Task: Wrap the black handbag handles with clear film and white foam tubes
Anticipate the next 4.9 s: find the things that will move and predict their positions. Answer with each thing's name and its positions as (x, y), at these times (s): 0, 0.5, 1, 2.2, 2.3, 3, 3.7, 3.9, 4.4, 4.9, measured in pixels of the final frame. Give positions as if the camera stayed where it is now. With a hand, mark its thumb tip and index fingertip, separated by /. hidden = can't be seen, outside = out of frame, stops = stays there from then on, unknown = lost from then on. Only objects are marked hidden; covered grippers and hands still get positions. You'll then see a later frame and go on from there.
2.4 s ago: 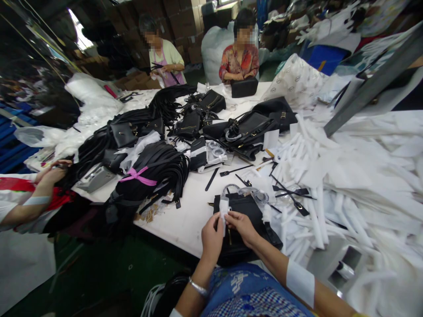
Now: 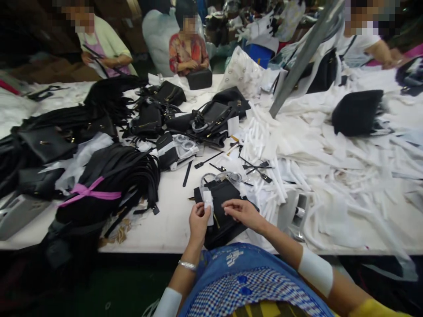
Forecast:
black handbag with film-wrapped handles: (223, 211) (223, 211) (223, 211) (223, 211) (223, 211) (225, 212) (206, 210) stops
white foam wrap: (208, 208) (209, 207) (211, 208) (207, 208) (207, 208) (205, 207) (182, 191) (185, 199) stops
left hand: (210, 206)/(205, 204) (210, 209)/(205, 204) (211, 209)/(206, 204) (208, 208)/(204, 203) (208, 208)/(204, 203) (206, 206)/(202, 202) (186, 191)/(183, 183) (212, 184)/(213, 181) (226, 179)/(228, 183) (216, 187)/(216, 191)
right hand: (228, 210)/(224, 206) (211, 207)/(215, 201) (214, 207)/(217, 205) (213, 203)/(210, 201) (213, 202)/(210, 201) (202, 204)/(203, 195) (237, 200)/(234, 199) (237, 185)/(235, 179) (232, 186)/(232, 181) (232, 195)/(230, 203)

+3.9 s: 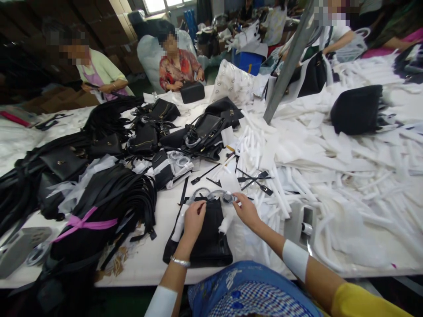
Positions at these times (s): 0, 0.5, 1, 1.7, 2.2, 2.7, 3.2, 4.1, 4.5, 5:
black handbag with film-wrapped handles: (202, 233) (201, 232) (201, 236) (192, 239) stops
white foam wrap: (225, 224) (225, 224) (224, 223) (213, 221) (209, 219) (207, 219) (202, 222) (200, 219) (203, 224) (196, 229)
left hand: (206, 206)/(207, 202) (221, 198)/(224, 202) (209, 210)/(210, 214) (209, 217)/(206, 212) (203, 217)/(206, 212) (206, 218)/(205, 211) (201, 222)/(195, 215) (200, 219)/(203, 216) (202, 222)/(204, 218) (195, 229)/(198, 224)
right hand: (234, 203)/(231, 196) (229, 204)/(229, 198) (229, 215)/(228, 224) (211, 218)/(212, 211) (209, 217)/(211, 213) (210, 224)/(212, 215) (205, 226)/(203, 222) (204, 223)/(205, 220) (215, 182)/(213, 182) (212, 172)/(213, 169)

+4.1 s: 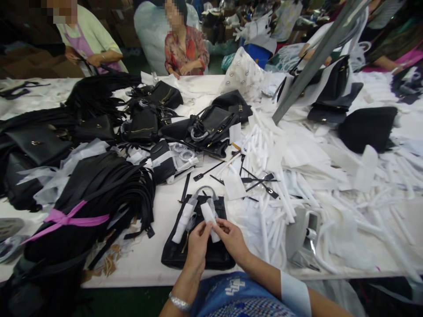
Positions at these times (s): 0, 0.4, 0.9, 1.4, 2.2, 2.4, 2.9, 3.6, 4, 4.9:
white foam wrap: (210, 222) (212, 227) (207, 233) (210, 231) (211, 233) (211, 234) (212, 233) (211, 236) (212, 238) (217, 235)
flat tan strip: hidden hidden hidden hidden hidden hidden (231, 219) (226, 237) (220, 232) (224, 235)
left hand: (211, 222)/(212, 219) (212, 226)/(213, 221) (207, 233)/(207, 227) (210, 232)/(211, 225) (211, 234)/(210, 227) (212, 234)/(211, 227) (212, 234)/(213, 228) (212, 238)/(213, 230) (214, 239)/(212, 230) (220, 235)/(216, 228)
right hand: (215, 227)/(213, 222) (223, 182)/(220, 181) (217, 169)/(218, 167) (219, 164)/(219, 164) (246, 187)/(245, 188) (249, 194)/(250, 196) (232, 225)/(226, 216) (231, 238)/(230, 245) (222, 233)/(222, 234) (225, 235)/(223, 235)

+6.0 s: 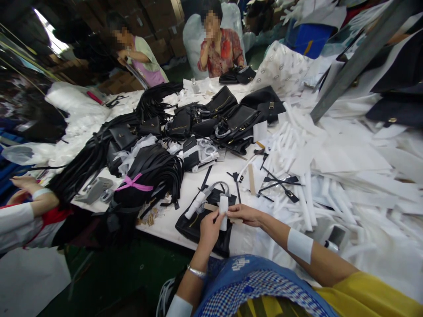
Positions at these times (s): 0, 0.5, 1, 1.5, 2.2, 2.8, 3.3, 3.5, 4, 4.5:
left hand: (222, 214)/(224, 209) (222, 214)/(204, 205) (222, 215)/(219, 210) (220, 216)/(219, 210) (219, 216)/(220, 211) (224, 223)/(218, 208) (224, 219)/(223, 213) (223, 217)/(221, 212) stops

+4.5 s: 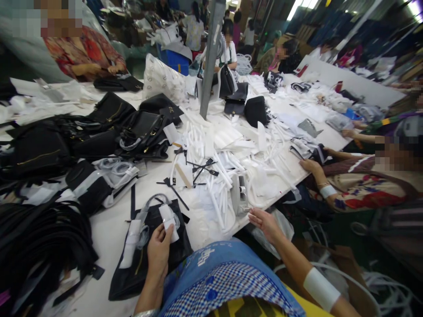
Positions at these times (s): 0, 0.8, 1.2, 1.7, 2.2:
left hand: (172, 225)/(168, 221) (171, 227)/(167, 223) (170, 229)/(165, 224) (167, 232)/(165, 226) (166, 234)/(164, 226)
right hand: (254, 209)/(252, 209) (191, 225)/(188, 212) (171, 228)/(164, 211) (168, 227)/(174, 219) (170, 229)/(173, 229)

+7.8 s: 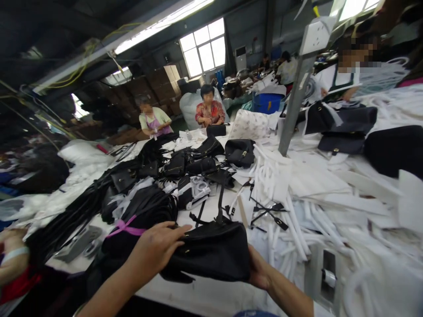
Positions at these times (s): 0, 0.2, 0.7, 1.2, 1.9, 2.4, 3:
black handbag with gold zipper: (210, 252) (200, 258) (206, 276) (205, 273) (207, 265) (210, 264) (203, 269)
left hand: (180, 240)/(193, 228) (167, 299)/(185, 292) (197, 303)/(205, 295) (182, 264)/(179, 248) (177, 275)/(181, 272) (174, 276)/(174, 279) outside
right hand: (235, 239)/(223, 247) (229, 238)/(219, 244) (230, 245)/(233, 244) (181, 276)/(186, 259) (178, 290)/(182, 278) (187, 279)/(185, 277) (190, 254)/(192, 249)

